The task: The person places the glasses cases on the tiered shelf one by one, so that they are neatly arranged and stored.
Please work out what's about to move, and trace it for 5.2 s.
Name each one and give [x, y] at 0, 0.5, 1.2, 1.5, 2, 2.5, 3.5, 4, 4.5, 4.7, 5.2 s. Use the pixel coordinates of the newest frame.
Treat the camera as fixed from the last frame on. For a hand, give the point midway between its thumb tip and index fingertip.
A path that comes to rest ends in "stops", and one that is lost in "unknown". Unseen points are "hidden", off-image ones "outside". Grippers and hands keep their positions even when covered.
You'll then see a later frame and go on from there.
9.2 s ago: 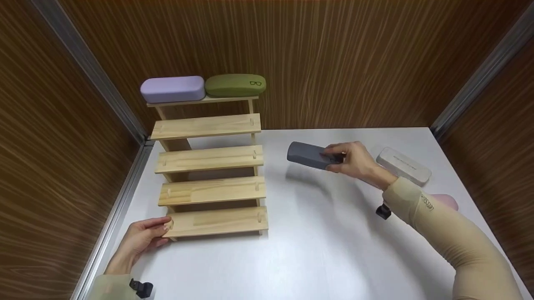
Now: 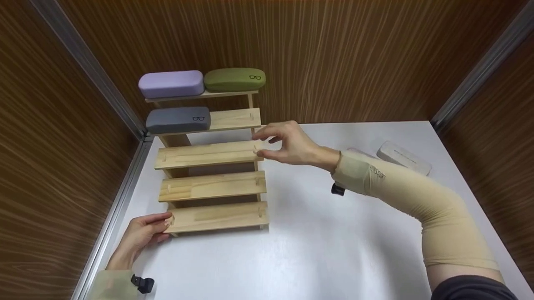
lilac-pink boxy glasses case: [360, 154] [360, 154] [360, 154] [360, 154] [360, 154] [364, 163] stops
right hand: [260, 145] [282, 154] [315, 161] [332, 156] [359, 157] [372, 163] [375, 167] [375, 167] [374, 167] [375, 166] [372, 163]

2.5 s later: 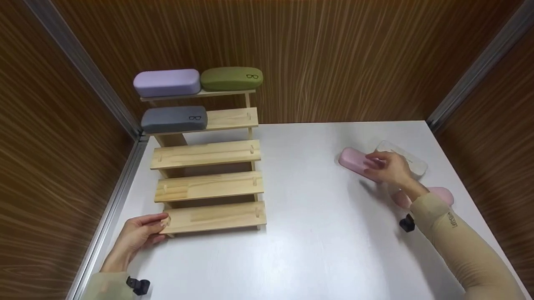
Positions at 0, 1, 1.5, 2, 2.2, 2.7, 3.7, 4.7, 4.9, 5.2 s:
lilac-pink boxy glasses case: [363, 163] [364, 164] [364, 164] [363, 164] [364, 165] [361, 163] [343, 160] [323, 156] [318, 155] [310, 151]
right hand: [369, 162] [372, 167] [372, 167] [371, 166] [372, 166] [369, 162] [353, 160] [340, 153] [336, 152] [330, 147]

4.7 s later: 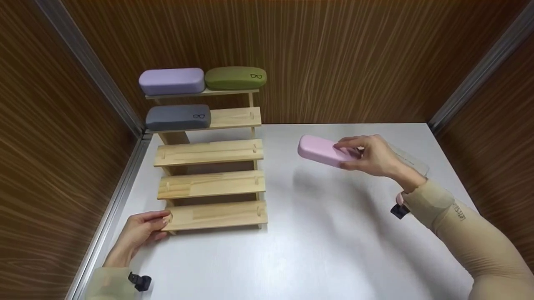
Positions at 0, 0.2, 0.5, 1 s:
lilac-pink boxy glasses case: [328, 152] [324, 150] [319, 145] [309, 136]
right hand: [342, 154] [338, 152] [332, 147] [323, 137]

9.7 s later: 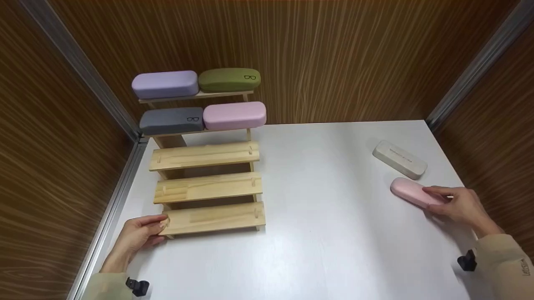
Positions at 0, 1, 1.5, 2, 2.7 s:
pale pink rounded glasses case: [419, 195] [382, 176] [349, 167] [326, 162] [292, 163]
right hand: [428, 197] [394, 177] [365, 167] [343, 161] [310, 160]

